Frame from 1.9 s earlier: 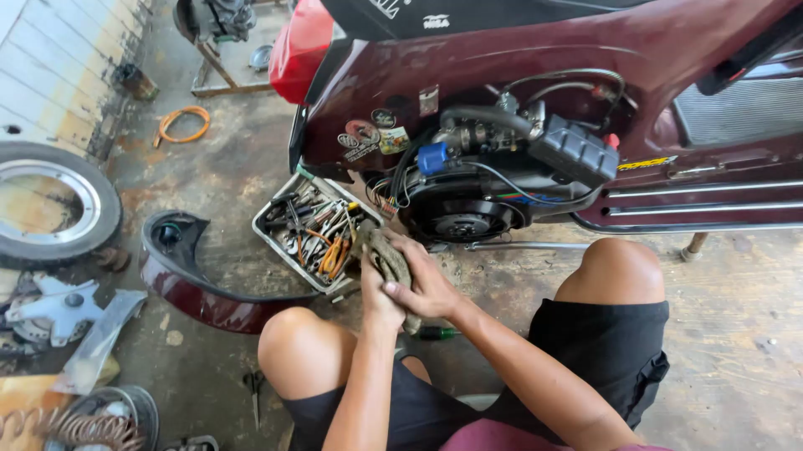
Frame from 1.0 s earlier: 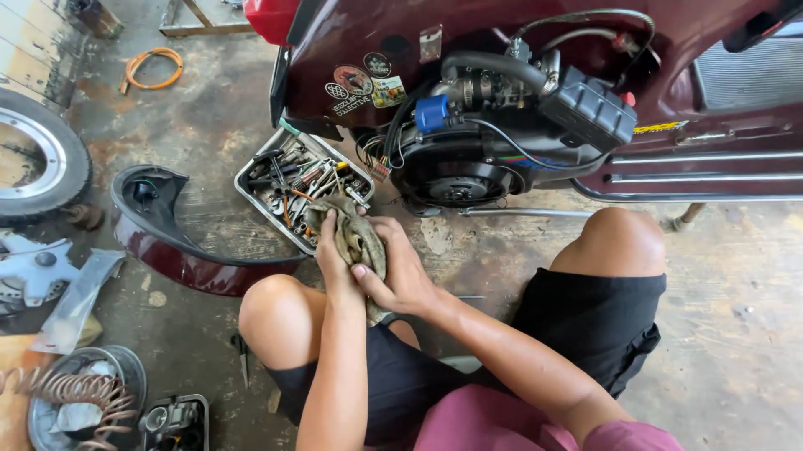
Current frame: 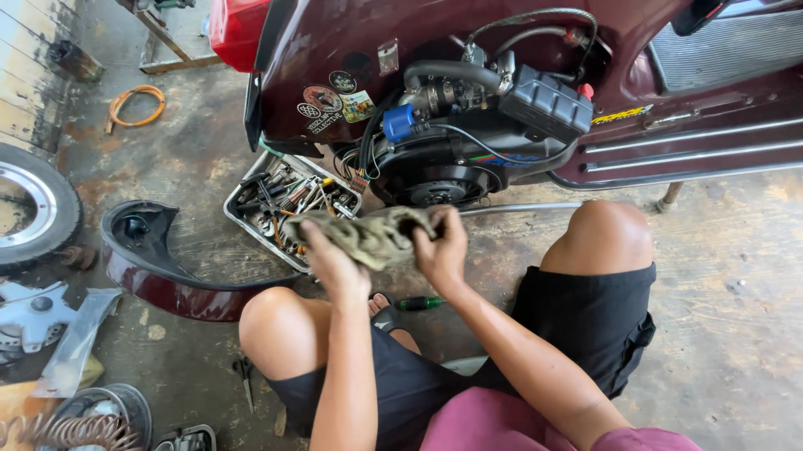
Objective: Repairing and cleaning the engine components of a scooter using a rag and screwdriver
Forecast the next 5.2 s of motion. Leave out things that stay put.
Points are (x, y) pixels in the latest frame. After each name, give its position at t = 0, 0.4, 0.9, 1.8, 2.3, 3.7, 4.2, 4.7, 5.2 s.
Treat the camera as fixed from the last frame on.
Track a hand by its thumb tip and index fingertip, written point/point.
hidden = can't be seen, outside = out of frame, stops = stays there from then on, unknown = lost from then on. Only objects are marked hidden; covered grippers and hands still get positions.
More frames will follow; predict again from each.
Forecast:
dirty olive rag: (374, 237) (426, 214) (426, 210) (416, 225) (411, 235) (399, 229) (416, 210) (403, 175) (404, 165)
left hand: (304, 204)/(324, 213) (367, 200)/(382, 206) (372, 195)/(383, 199) (366, 199)/(379, 206) (338, 218)/(361, 213) (366, 197)/(399, 209) (433, 241)/(438, 245) (386, 144)/(395, 98) (396, 148)/(403, 100)
right hand: (423, 229)/(434, 227) (464, 189)/(463, 173) (470, 186)/(457, 176) (453, 209)/(450, 203) (469, 179)/(463, 188) (402, 247)/(394, 218) (448, 211)/(437, 205) (418, 186)/(415, 144) (408, 176)/(412, 132)

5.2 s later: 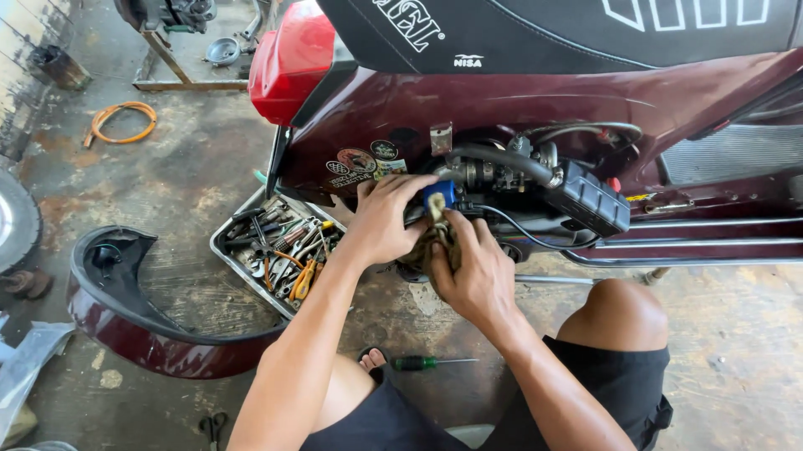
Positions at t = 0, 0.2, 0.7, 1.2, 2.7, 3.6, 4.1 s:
right hand: (436, 251)/(446, 210) (443, 243)/(447, 202) (445, 250)/(439, 208) (458, 235)/(449, 205) (443, 264)/(447, 206) (436, 258)/(450, 192) (423, 259)/(439, 191)

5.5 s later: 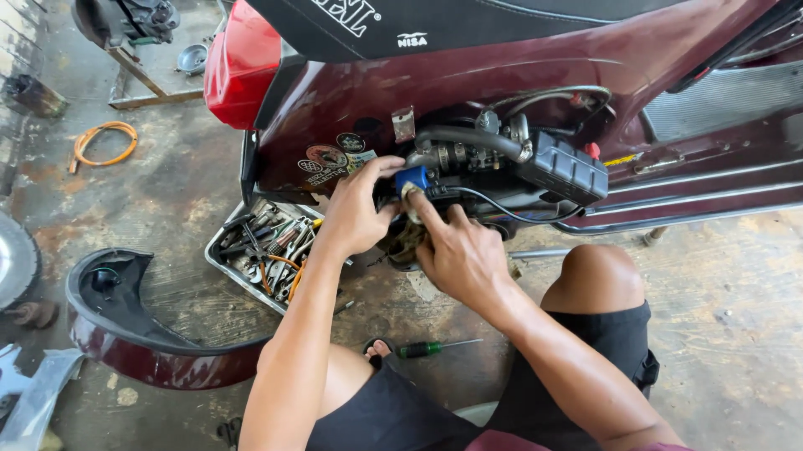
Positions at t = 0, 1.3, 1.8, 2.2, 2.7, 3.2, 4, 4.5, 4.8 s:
dirty olive rag: (408, 233) (443, 264) (442, 267) (444, 267) (416, 264) (413, 260) (424, 285) (442, 284) (445, 289)
left hand: (403, 208)/(401, 162) (411, 206)/(404, 185) (413, 200)/(408, 184) (381, 180)/(369, 185) (392, 190)/(400, 162) (408, 200)/(408, 166) (372, 175)/(378, 152) (339, 174)/(349, 161) (342, 188)/(350, 185)
right hand: (426, 245)/(415, 191) (462, 262)/(455, 243) (463, 261)/(453, 244) (466, 264)/(453, 242) (437, 250)/(426, 220) (430, 249)/(422, 216) (435, 276)/(424, 256) (461, 268)/(443, 260) (466, 267)/(449, 272)

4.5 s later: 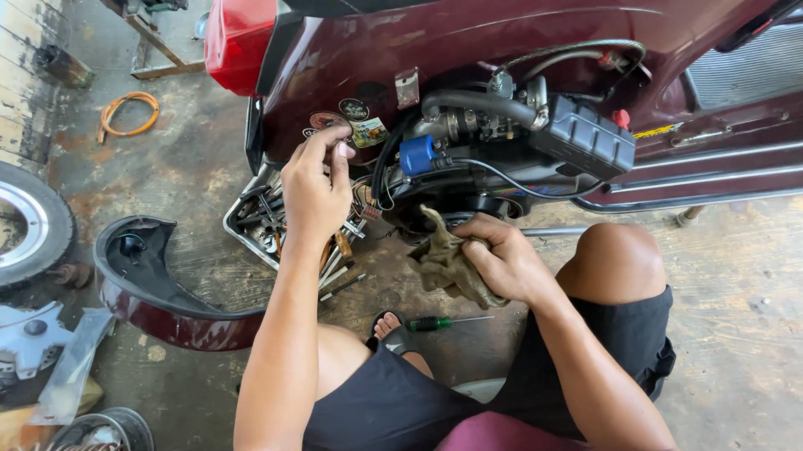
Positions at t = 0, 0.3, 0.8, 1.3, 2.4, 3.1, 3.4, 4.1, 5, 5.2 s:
dirty olive rag: (449, 263) (453, 268) (437, 263) (459, 233) (454, 261) (493, 272) stops
black ribbed air box with hose: (586, 138) (586, 138) (586, 138) (586, 138) (586, 138) (592, 139) (595, 143) (562, 180) (568, 180) (573, 178)
left hand: (342, 146)/(352, 131) (347, 161)/(355, 158) (469, 256)/(428, 280) (460, 228)/(447, 262) (403, 143)/(429, 166) (489, 117)/(489, 80) (521, 143)/(510, 87) (489, 137)/(495, 99) stops
right hand: (469, 248)/(451, 238) (475, 247)/(458, 251) (448, 246)/(436, 240) (463, 253)/(465, 214) (442, 287)/(444, 268) (580, 172)/(623, 113) (577, 181)/(623, 117) (547, 216)/(590, 164) (564, 133)/(573, 96) (541, 132)/(553, 87)

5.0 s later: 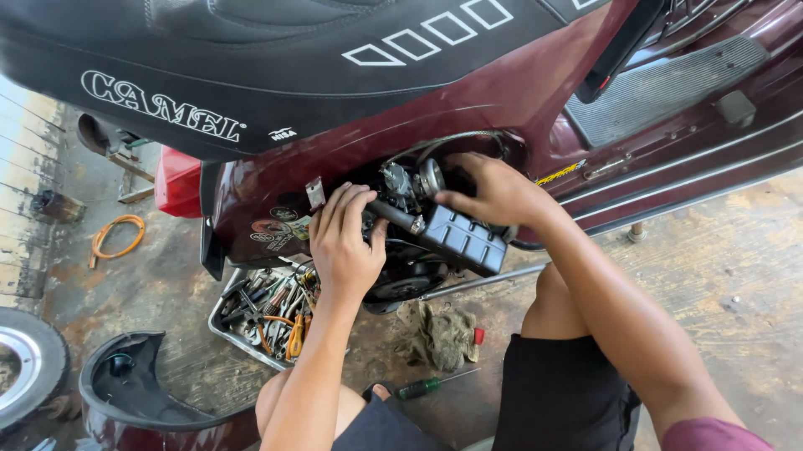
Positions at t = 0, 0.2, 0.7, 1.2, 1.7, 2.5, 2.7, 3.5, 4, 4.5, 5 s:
black ribbed air box with hose: (462, 239) (463, 238) (463, 234) (460, 234) (453, 214) (457, 202) stops
left hand: (387, 216)/(374, 193) (388, 215)/(372, 192) (391, 213)/(373, 192) (391, 214)/(374, 190) (390, 204)/(370, 187) (402, 209)/(373, 185) (395, 214)/(383, 191) (391, 193)/(388, 205) (388, 185)/(389, 206) (401, 185)/(401, 193) (401, 182)/(402, 192)
right hand: (446, 201)/(451, 165) (432, 201)/(437, 159) (432, 202)/(434, 166) (429, 202)/(433, 165) (464, 255)/(458, 195) (463, 234)/(457, 180) (464, 233)/(457, 180) (460, 232)/(455, 180) (460, 220)/(457, 174) (459, 228)/(454, 179) (455, 216)/(453, 172)

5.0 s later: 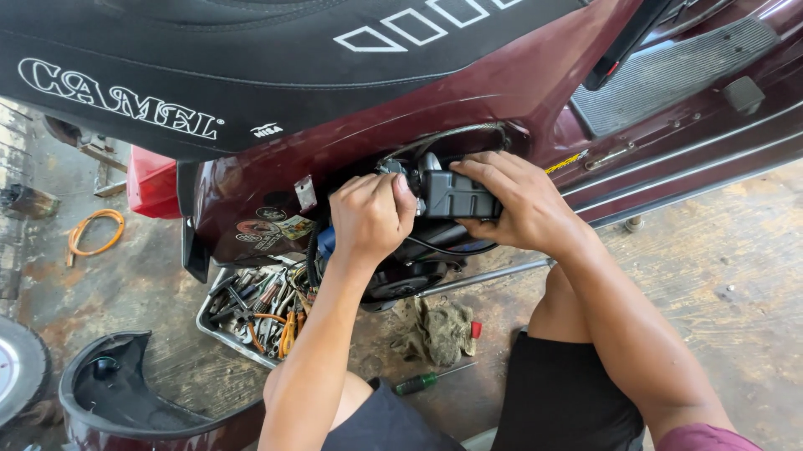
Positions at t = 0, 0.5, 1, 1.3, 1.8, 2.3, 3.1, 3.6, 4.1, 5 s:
black ribbed air box with hose: (462, 197) (465, 172) (469, 179) (469, 185) (469, 198) stops
left hand: (400, 179)/(401, 188) (345, 200)/(374, 170) (296, 213)/(327, 181) (296, 228)/(322, 195) (314, 239)/(331, 218) (409, 250)/(402, 246) (424, 247)/(422, 243) (419, 242)/(422, 244) (428, 236)/(424, 245) (430, 241)/(425, 243)
right hand: (458, 213)/(456, 166) (460, 199)/(463, 142) (476, 215)/(474, 132) (487, 227)/(476, 145) (541, 186)/(488, 176) (533, 189)/(525, 172) (542, 177)/(534, 158) (541, 184)/(538, 164) (477, 258)/(476, 249) (436, 254)/(434, 245)

